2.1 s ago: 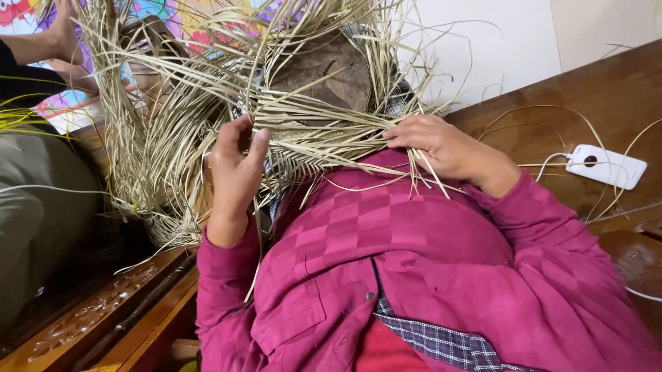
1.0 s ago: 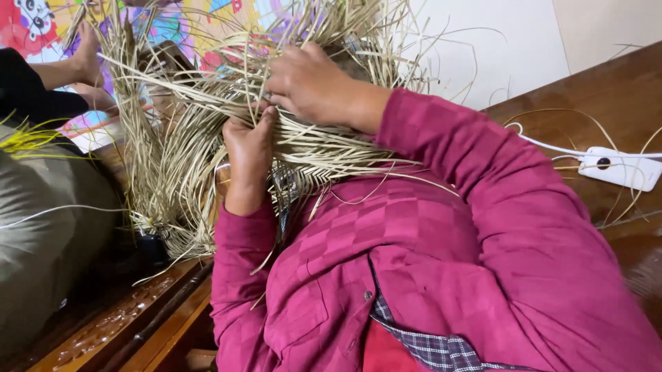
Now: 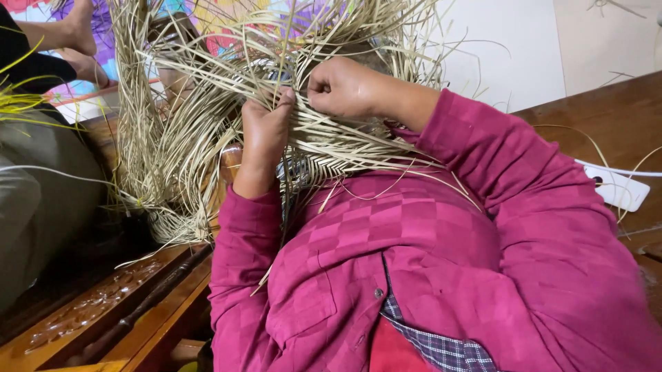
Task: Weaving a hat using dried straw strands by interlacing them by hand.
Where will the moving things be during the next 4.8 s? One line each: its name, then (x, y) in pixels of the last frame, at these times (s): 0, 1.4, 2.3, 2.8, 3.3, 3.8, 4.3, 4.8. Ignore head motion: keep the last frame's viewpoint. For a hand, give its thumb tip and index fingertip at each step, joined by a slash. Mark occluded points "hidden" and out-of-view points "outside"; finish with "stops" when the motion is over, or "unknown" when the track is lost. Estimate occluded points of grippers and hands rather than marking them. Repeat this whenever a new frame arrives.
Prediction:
left hand: (291, 94)/(295, 93) (285, 93)/(289, 95) (286, 89)/(288, 89) (297, 87)/(286, 93) (289, 143)/(274, 134) (284, 127)/(290, 144) (286, 129)/(292, 143) (183, 130)/(188, 130)
right hand: (316, 102)/(318, 106) (290, 83)/(278, 77) (289, 77)/(288, 76) (315, 129)/(325, 139) (331, 161)/(344, 156) (462, 152)/(456, 153) (438, 80)/(444, 76) (346, 134)/(341, 124)

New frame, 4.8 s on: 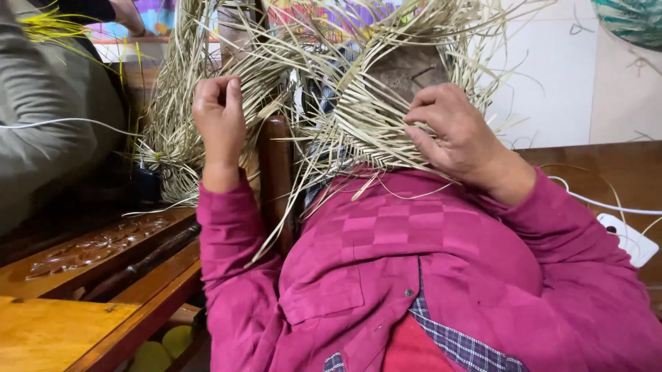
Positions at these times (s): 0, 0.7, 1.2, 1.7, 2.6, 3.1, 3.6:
partly woven straw hat: (391, 112) (392, 104) (396, 99) (394, 98) (392, 112) stops
single long straw strand: hidden hidden hidden hidden (376, 118) (411, 92) hidden
left hand: (232, 81)/(237, 82) (248, 102)/(243, 102) (239, 105)/(237, 102) (244, 102)/(241, 103) (242, 158)/(244, 156) (246, 159)/(241, 189) (166, 153)/(133, 141)
right hand: (408, 128)/(405, 117) (396, 145)/(391, 137) (319, 150)/(317, 144) (324, 153)/(315, 146) (516, 94)/(525, 88) (600, 8)/(579, 21) outside

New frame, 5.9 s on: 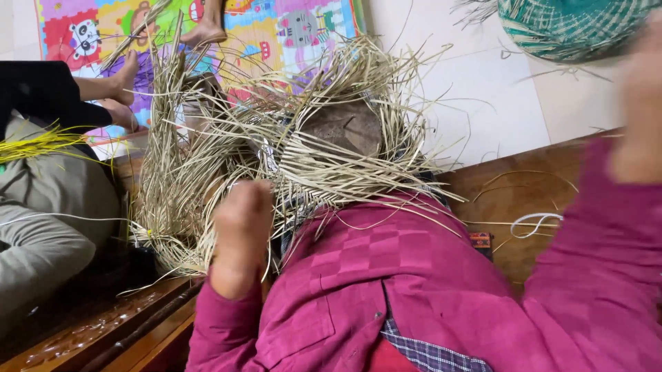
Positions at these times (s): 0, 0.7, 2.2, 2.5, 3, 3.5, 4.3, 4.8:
single long straw strand: hidden (342, 188) (339, 149) (376, 140) (325, 169) (342, 162) (265, 175) (303, 173)
left hand: (256, 185)/(261, 200) (343, 193)/(331, 197) (179, 267)/(185, 255) (321, 190)/(328, 196) (331, 180)/(324, 165) (333, 201)/(333, 207) unknown
right hand: (639, 33)/(655, 17) (343, 189)/(341, 181) (636, 29)/(620, 31) (484, 68)/(490, 40) (333, 177)/(329, 166) (358, 118)/(359, 123) (428, 77)/(424, 86) (499, 73)/(493, 76)

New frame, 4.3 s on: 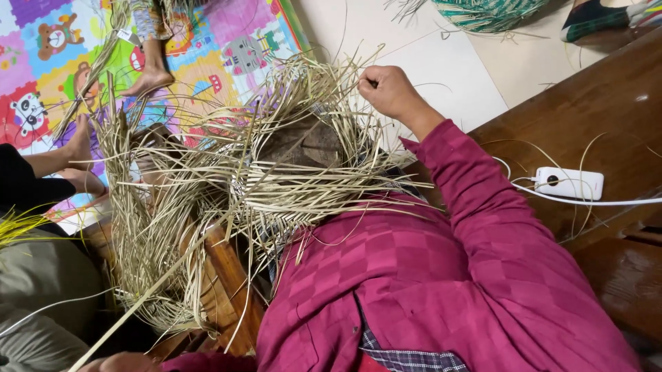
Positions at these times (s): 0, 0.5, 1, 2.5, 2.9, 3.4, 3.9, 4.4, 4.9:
partly woven straw hat: (298, 170) (298, 170) (298, 170) (308, 177) (305, 178) (289, 161) (281, 169) (287, 158) (289, 177)
single long straw strand: (225, 219) (266, 205) hidden (219, 205) (247, 191) (237, 237) (219, 265) (240, 254) (255, 223)
right hand: (362, 85)/(361, 95) (429, 66)/(424, 70) (511, 28)/(517, 5) (259, 168)/(261, 169) (259, 172)/(260, 172) (237, 219)/(250, 212) (226, 237)/(238, 230) (243, 245)/(248, 241) (270, 172)/(270, 170)

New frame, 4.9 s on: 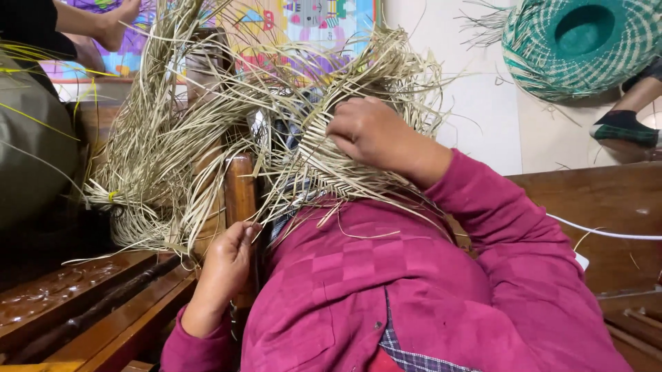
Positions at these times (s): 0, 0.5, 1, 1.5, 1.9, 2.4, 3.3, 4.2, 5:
partly woven straw hat: (354, 150) (351, 145) (347, 148) (347, 150) (353, 151) (353, 149) (356, 137) (367, 128) (368, 140)
single long straw strand: (292, 181) (280, 179) (282, 179) (296, 143) hidden hidden hidden hidden hidden
left hand: (252, 231)/(260, 227) (236, 244)/(240, 243) (233, 254)/(235, 254) (286, 167)/(268, 148) (314, 131)/(303, 140) (306, 135)/(303, 139) (310, 132)/(309, 133) (323, 118)/(322, 126) (316, 122)/(315, 126)
right hand: (333, 137)/(333, 135) (322, 110)/(321, 117) (324, 110)/(328, 113) (315, 116)/(319, 113) (317, 117)/(322, 115) (325, 109)/(330, 107) (331, 121)/(318, 112) (358, 103)/(350, 96) (353, 134)/(352, 114)

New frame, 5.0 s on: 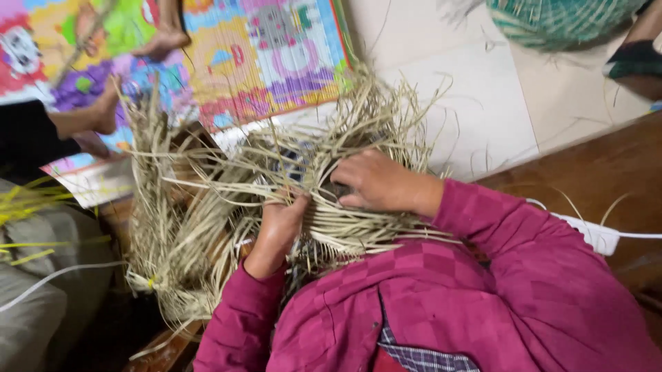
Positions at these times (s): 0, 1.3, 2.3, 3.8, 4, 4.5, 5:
partly woven straw hat: (354, 198) (363, 198) (363, 187) (368, 178) (366, 179) (363, 181) (362, 185)
left hand: (308, 191)/(309, 192) (321, 196)/(325, 191) (326, 195)/(327, 196) (319, 189)/(322, 191) (319, 197)/(319, 191) (315, 198)/(318, 183) (313, 203)/(316, 193)
right hand: (341, 196)/(335, 178) (330, 197)/(322, 190) (326, 183)/(330, 185) (338, 187)/(328, 182) (317, 182)/(313, 182) (325, 175)/(312, 172) (323, 182)/(311, 177)

